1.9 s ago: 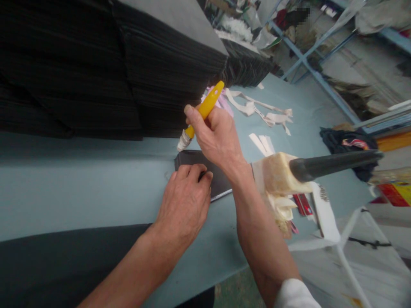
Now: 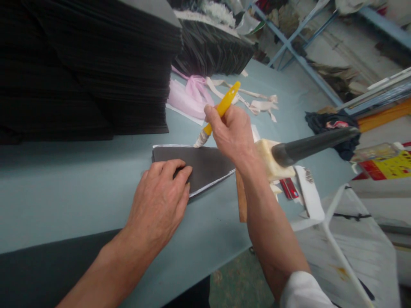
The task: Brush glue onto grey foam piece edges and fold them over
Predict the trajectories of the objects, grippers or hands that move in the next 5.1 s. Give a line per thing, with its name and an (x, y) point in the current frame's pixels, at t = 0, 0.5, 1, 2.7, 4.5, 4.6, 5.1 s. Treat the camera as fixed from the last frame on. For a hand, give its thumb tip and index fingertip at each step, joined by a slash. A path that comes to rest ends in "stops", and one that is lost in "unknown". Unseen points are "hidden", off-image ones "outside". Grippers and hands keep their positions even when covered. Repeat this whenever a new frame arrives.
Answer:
yellow-handled glue brush: (217, 114) (231, 118) (237, 122) (177, 118) (285, 158) (284, 176) (282, 226)
left hand: (185, 181)/(192, 169) (186, 181)/(191, 168) (185, 181)/(190, 168) (186, 182)/(190, 174) (178, 174)/(187, 167) (175, 174)/(186, 166) (184, 203)/(185, 171)
right hand: (206, 105)/(208, 126) (221, 109)/(222, 129) (228, 113)/(226, 128) (155, 104)/(162, 130) (282, 140)/(255, 157) (280, 158)/(255, 171) (288, 216)/(261, 217)

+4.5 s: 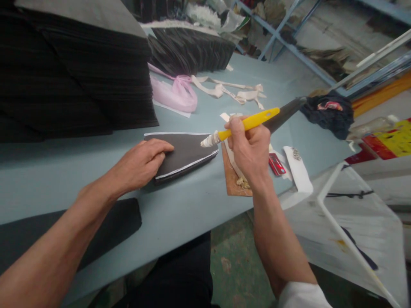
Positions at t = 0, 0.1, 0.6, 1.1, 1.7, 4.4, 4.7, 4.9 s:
yellow-handled glue brush: (240, 127) (238, 139) (246, 181) (240, 194) (234, 198) outside outside outside
tapered grey foam piece: (182, 152) (182, 152) (182, 152) (182, 152) (182, 150) outside hidden outside
left hand: (165, 154)/(174, 151) (162, 154)/(173, 151) (173, 179)/(174, 156) (175, 175)/(172, 155) (179, 175)/(171, 156) unknown
right hand: (231, 110)/(222, 131) (228, 122)/(221, 141) (245, 170)/(233, 180) (239, 184)/(228, 194) (236, 188)/(222, 197) outside outside unknown

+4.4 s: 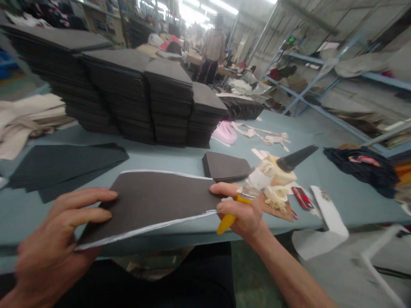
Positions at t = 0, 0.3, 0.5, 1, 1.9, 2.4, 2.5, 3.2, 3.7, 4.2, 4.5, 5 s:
yellow-handled glue brush: (243, 200) (254, 203) (241, 196) (214, 178) (208, 185) stops
tapered grey foam piece: (157, 204) (154, 214) (151, 190) (153, 173) (165, 193) stops
right hand: (217, 204)/(212, 213) (218, 209)/(222, 213) (207, 195)/(222, 199) (193, 178)/(205, 177) (192, 190)/(202, 189) (192, 192)/(201, 191) (193, 191)/(202, 191) (192, 191)/(202, 191) (192, 192)/(202, 191) (193, 193)/(201, 192) stops

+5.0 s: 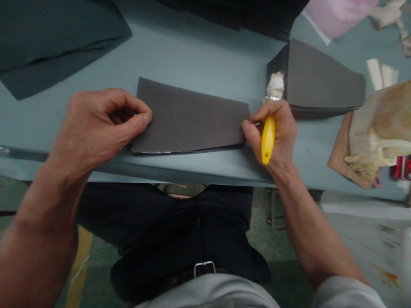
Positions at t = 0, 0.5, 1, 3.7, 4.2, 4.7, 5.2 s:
yellow-handled glue brush: (271, 117) (271, 117) (270, 117) (258, 115) (258, 116) (264, 115) (259, 124)
right hand: (240, 125)/(250, 122) (240, 125)/(253, 124) (240, 124)/(252, 124) (238, 132)/(241, 131) (243, 132)/(242, 134) (238, 132)/(240, 130) (230, 139)/(236, 134)

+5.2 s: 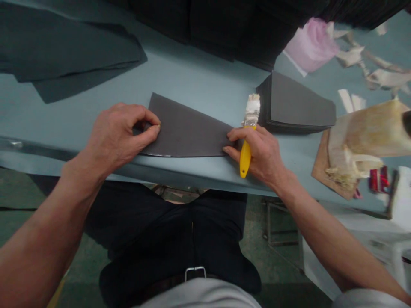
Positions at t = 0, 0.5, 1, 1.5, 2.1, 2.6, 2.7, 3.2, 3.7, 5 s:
yellow-handled glue brush: (249, 135) (249, 135) (249, 137) (248, 136) (242, 136) (242, 137) (243, 137) (232, 155) (232, 157) (241, 147)
left hand: (157, 126)/(156, 128) (157, 126)/(157, 130) (157, 127)/(160, 129) (157, 129)/(152, 122) (191, 164)/(192, 139) (201, 178)/(206, 147) (201, 177)/(206, 147) (202, 177)/(209, 147) (175, 182)/(172, 144) (170, 179)/(165, 144)
right hand: (224, 147)/(230, 143) (223, 148)/(228, 142) (224, 150)/(228, 143) (223, 149)/(228, 143) (219, 148)/(223, 140) (219, 147)/(223, 142) (221, 147)/(223, 142) (214, 158)/(211, 160) (213, 162)/(212, 163) (220, 149)/(225, 143)

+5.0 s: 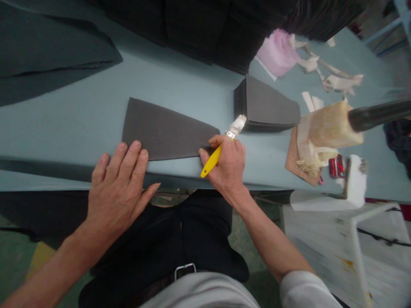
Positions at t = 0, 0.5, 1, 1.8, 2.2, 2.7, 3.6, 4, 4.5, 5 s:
yellow-handled glue brush: (223, 146) (232, 152) (190, 124) (185, 126) (185, 127) (185, 129) (194, 136) (197, 139) (195, 137) (219, 151)
tapered grey foam piece: (170, 133) (169, 133) (171, 132) (171, 132) (171, 132) (171, 132) (171, 132) (171, 132) (171, 132) (183, 134)
left hand: (156, 183)/(147, 148) (156, 182)/(147, 147) (155, 181)/(147, 149) (124, 170)/(108, 131) (168, 131)/(164, 107) (172, 135)/(168, 113) (176, 134)/(166, 109) (176, 136)/(150, 105) (165, 127)/(141, 99) (96, 96)/(104, 85)
right hand: (204, 150)/(208, 144) (218, 154)/(218, 148) (168, 132)/(170, 121) (162, 135)/(169, 122) (174, 131)/(169, 122) (174, 133)/(165, 125) (186, 140)/(181, 131) (192, 146)/(187, 134) (188, 145)/(183, 130) (203, 151)/(208, 141)

